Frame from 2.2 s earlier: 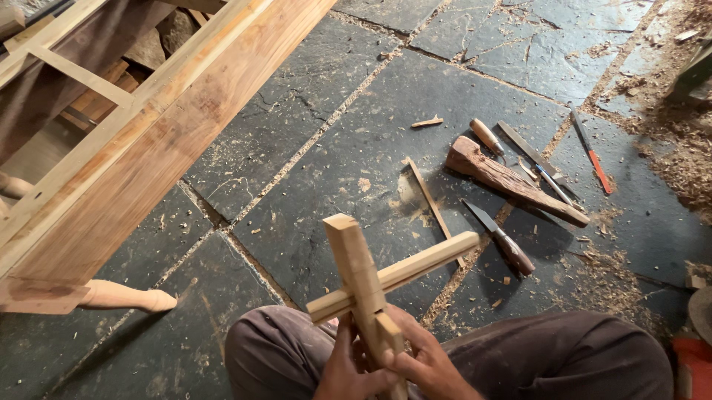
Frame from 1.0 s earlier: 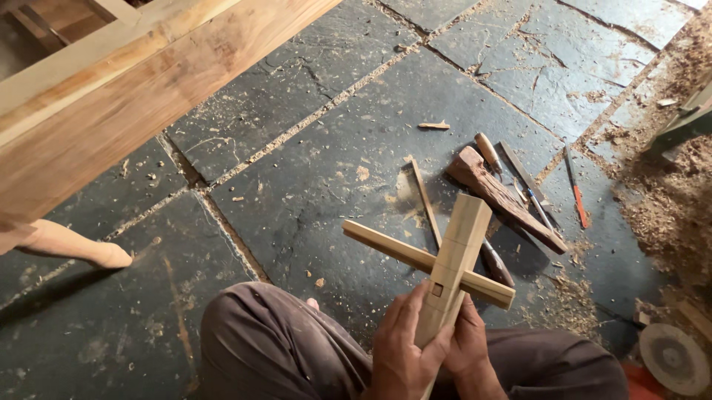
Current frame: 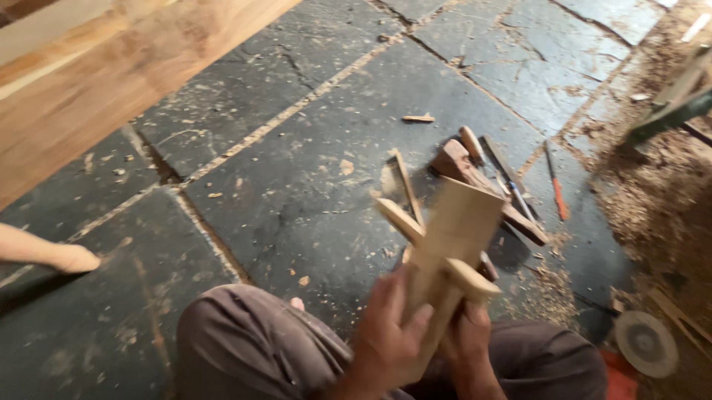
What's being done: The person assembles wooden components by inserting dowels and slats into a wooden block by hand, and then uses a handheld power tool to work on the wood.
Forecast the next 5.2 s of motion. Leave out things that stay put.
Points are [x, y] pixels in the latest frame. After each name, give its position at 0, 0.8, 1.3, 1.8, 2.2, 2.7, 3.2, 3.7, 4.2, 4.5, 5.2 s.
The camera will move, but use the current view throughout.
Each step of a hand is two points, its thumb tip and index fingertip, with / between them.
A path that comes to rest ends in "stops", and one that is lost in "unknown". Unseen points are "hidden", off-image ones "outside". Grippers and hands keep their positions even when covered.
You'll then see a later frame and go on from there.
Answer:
flat wooden block with mortise holes: [443, 272] [366, 263] [363, 262] [365, 265] [366, 270] [367, 270] [368, 267] [369, 269] [368, 271] [368, 266] [389, 264]
long grooved wooden slat bar: [435, 248] [387, 224] [383, 223] [386, 226] [386, 233] [388, 232] [391, 230] [392, 231] [389, 233] [390, 227] [398, 228]
small wooden wedge: hidden [377, 262] [371, 256] [373, 255] [375, 259] [375, 259] [376, 258] [377, 258] [375, 258] [374, 256] [412, 243]
metal file with dark wooden handle: [485, 262] [472, 241] [421, 290] [402, 298] [398, 291] [394, 281] [384, 281] [385, 281] [386, 283] [449, 260] [438, 254]
left hand: [426, 313]/[407, 266] [342, 232]/[361, 232] [334, 230]/[356, 231] [339, 229]/[361, 236] [340, 230]/[362, 234] [342, 233]/[367, 242] [345, 232]/[366, 239] [346, 232]/[366, 239] [346, 231]/[365, 239] [343, 231]/[364, 239] [364, 249]/[373, 232]
right hand: [476, 284]/[454, 268] [477, 261]/[487, 257] [429, 321]/[437, 294] [406, 322]/[420, 290] [405, 313]/[419, 283] [405, 307]/[415, 278] [396, 306]/[408, 279] [397, 304]/[410, 276] [398, 304]/[409, 276] [441, 280]/[439, 282] [398, 310]/[411, 267]

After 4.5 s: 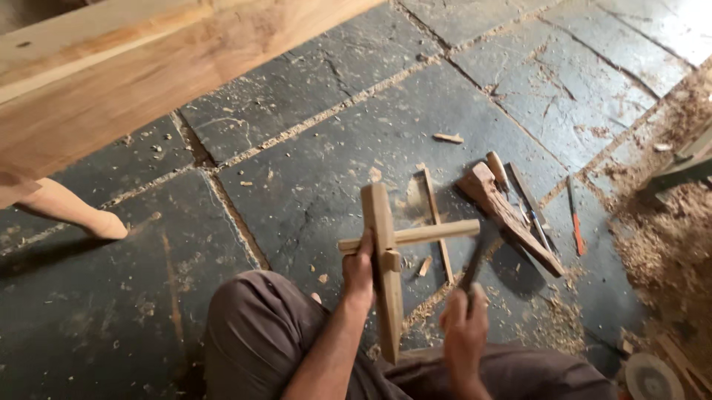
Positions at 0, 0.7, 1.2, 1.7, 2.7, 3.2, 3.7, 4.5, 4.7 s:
flat wooden block with mortise holes: [385, 270] [407, 270] [435, 275] [425, 276] [404, 282] [401, 275] [404, 266] [417, 280] [419, 281]
long grooved wooden slat bar: [411, 236] [420, 237] [422, 235] [427, 235] [422, 251] [423, 246] [437, 244] [452, 256] [450, 257]
small wooden wedge: [392, 261] [432, 253] [453, 254] [450, 254] [414, 261] [413, 262] [428, 268] [427, 276] [432, 274]
left hand: [366, 234]/[383, 244] [387, 252]/[395, 238] [408, 256]/[411, 241] [400, 250]/[399, 247] [350, 208]/[345, 201] [376, 232]/[360, 222] [396, 234]/[390, 238] [365, 215]/[372, 225] [373, 217]/[377, 226]
right hand: [456, 292]/[452, 294] [412, 316]/[426, 276] [455, 322]/[436, 291] [440, 317]/[443, 278] [399, 278]/[402, 277] [399, 283]/[398, 282] [405, 270]/[417, 239] [407, 275]/[422, 240] [414, 272]/[425, 247]

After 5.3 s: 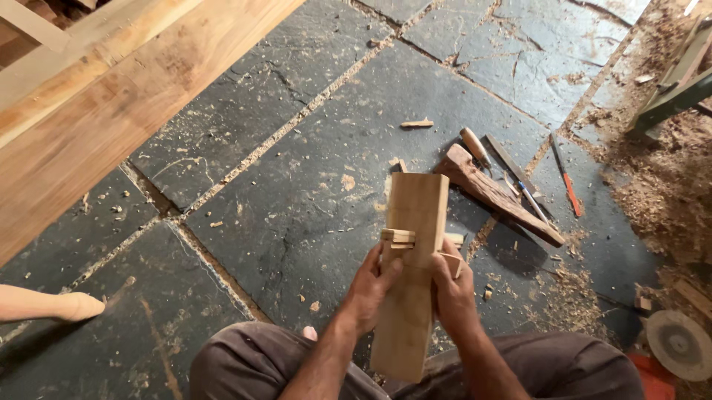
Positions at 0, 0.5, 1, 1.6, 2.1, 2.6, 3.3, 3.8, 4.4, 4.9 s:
flat wooden block with mortise holes: [408, 276] [380, 255] [387, 242] [385, 242] [387, 242] [384, 244] [378, 239] [390, 265] [391, 294] [397, 298]
long grooved wooden slat bar: [411, 238] [373, 220] [366, 208] [362, 207] [366, 214] [364, 213] [371, 218] [393, 241] [377, 278] [383, 283]
small wooden wedge: [451, 264] hidden hidden hidden hidden hidden hidden [432, 260] [426, 271] [426, 268]
metal file with dark wooden handle: [449, 268] [452, 270] [472, 263] [406, 258] [400, 266] [396, 261] [475, 255] [457, 253] stops
left hand: [402, 260]/[397, 241] [383, 252]/[368, 234] [385, 257]/[370, 238] [383, 258]/[368, 237] [381, 256]/[372, 241] [385, 258]/[370, 242] [384, 252]/[367, 231] [377, 259]/[367, 241] [353, 246]/[360, 248] [362, 250]/[359, 238]
right hand: [441, 255]/[423, 235] [438, 285]/[464, 271] [453, 293]/[460, 282] [412, 303]/[426, 268] [404, 300]/[413, 271] [402, 296]/[409, 263] [459, 274]/[464, 272] [454, 270]/[432, 256] [430, 274]/[417, 272] [429, 272]/[425, 258]

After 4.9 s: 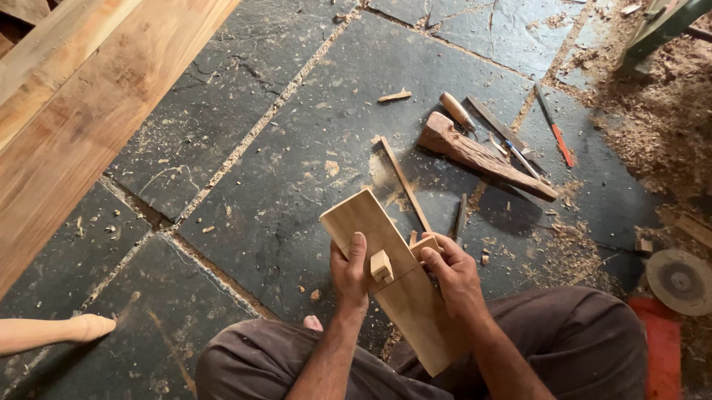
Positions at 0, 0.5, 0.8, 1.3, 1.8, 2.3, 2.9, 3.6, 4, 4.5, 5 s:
flat wooden block with mortise holes: [397, 280] [393, 281] [398, 285] [389, 291] [385, 299] [384, 298] [385, 302] [388, 303] [390, 312] [421, 328] [389, 310]
long grooved wooden slat bar: [382, 267] [379, 267] [385, 267] [383, 269] [376, 273] [374, 274] [376, 277] [380, 284] [385, 279] [431, 301] [400, 277]
small wooden wedge: [424, 247] [420, 247] [422, 248] [422, 259] [417, 267] [415, 268] [416, 269] [425, 271] [431, 306] [466, 348] [445, 280]
left hand: [356, 237]/[354, 224] [350, 237]/[349, 223] [350, 232]/[354, 222] [350, 230]/[357, 221] [343, 234]/[351, 225] [344, 237]/[348, 227] [340, 240]/[350, 229] [350, 245]/[357, 232] [350, 241]/[372, 229] [399, 265]/[407, 252] [348, 240]/[375, 244]
right hand: [427, 251]/[422, 237] [419, 260]/[417, 233] [421, 262]/[421, 232] [392, 299]/[434, 242] [387, 310]/[427, 247] [388, 310]/[423, 250] [410, 285]/[412, 259] [433, 269]/[421, 271] [421, 314]/[427, 316] [464, 362]/[470, 367] [457, 298]/[469, 307]

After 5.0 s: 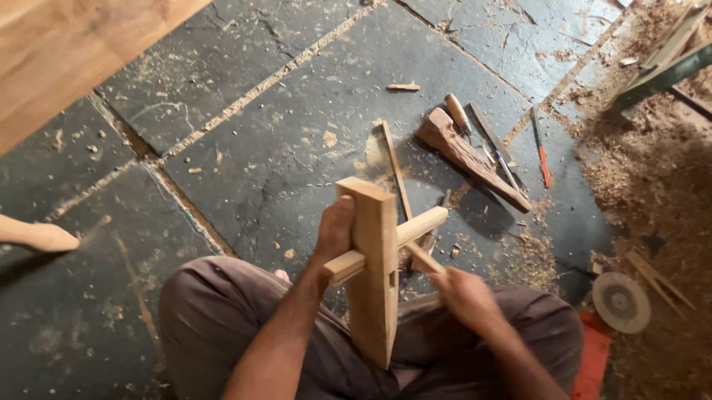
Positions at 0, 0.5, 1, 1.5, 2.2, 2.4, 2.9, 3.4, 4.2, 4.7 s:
flat wooden block with mortise holes: [373, 272] [374, 278] [377, 281] [378, 280] [383, 287] [377, 288] [374, 291] [380, 294] [380, 275] [380, 274]
long grooved wooden slat bar: [388, 243] [394, 239] [534, 224] [456, 210] [306, 241] [307, 253] [304, 269] [305, 293] [404, 266] [421, 251]
left hand: [346, 200]/[369, 211] [325, 193]/[365, 198] [336, 190]/[371, 193] [350, 191]/[370, 207] [357, 213]/[369, 187] [349, 213]/[363, 201] [353, 189]/[369, 212] [363, 187]/[372, 211] [364, 189]/[365, 214] [363, 190]/[364, 216]
right hand: [434, 277]/[443, 288] [423, 234]/[400, 241] [529, 220]/[527, 219] [449, 257]/[439, 254] [326, 274]/[321, 229] [326, 281]/[326, 241] [334, 287]/[330, 246] [340, 296]/[329, 264] [392, 284]/[373, 247] [399, 268]/[396, 235]

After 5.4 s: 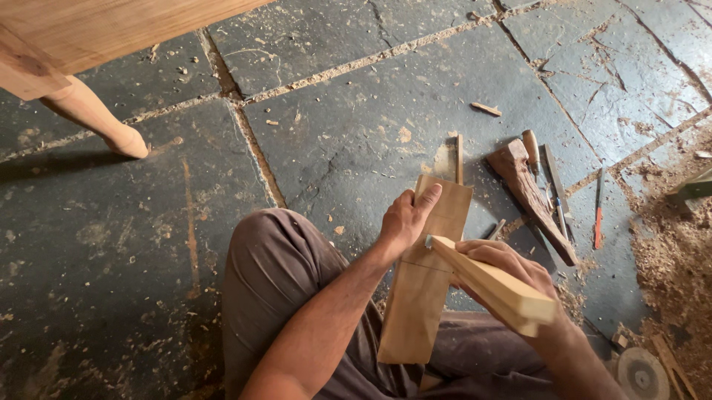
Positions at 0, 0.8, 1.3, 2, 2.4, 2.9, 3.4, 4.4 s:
long grooved wooden slat bar: [489, 283] [510, 213] [544, 276] [487, 282] [424, 277] [425, 279] [411, 275] [428, 267]
left hand: [437, 189]/[420, 213] [436, 188]/[420, 212] [436, 190]/[420, 211] [434, 190]/[418, 209] [416, 187]/[410, 213] [424, 185]/[413, 210] [428, 188]/[430, 210] [437, 192]/[441, 204]
right hand: [460, 285]/[468, 255] [514, 261]/[529, 236] [509, 285]/[484, 244] [449, 282]/[459, 259] [383, 352]/[389, 328] [431, 301]/[437, 270] [443, 299]/[446, 271] [434, 274]/[438, 271]

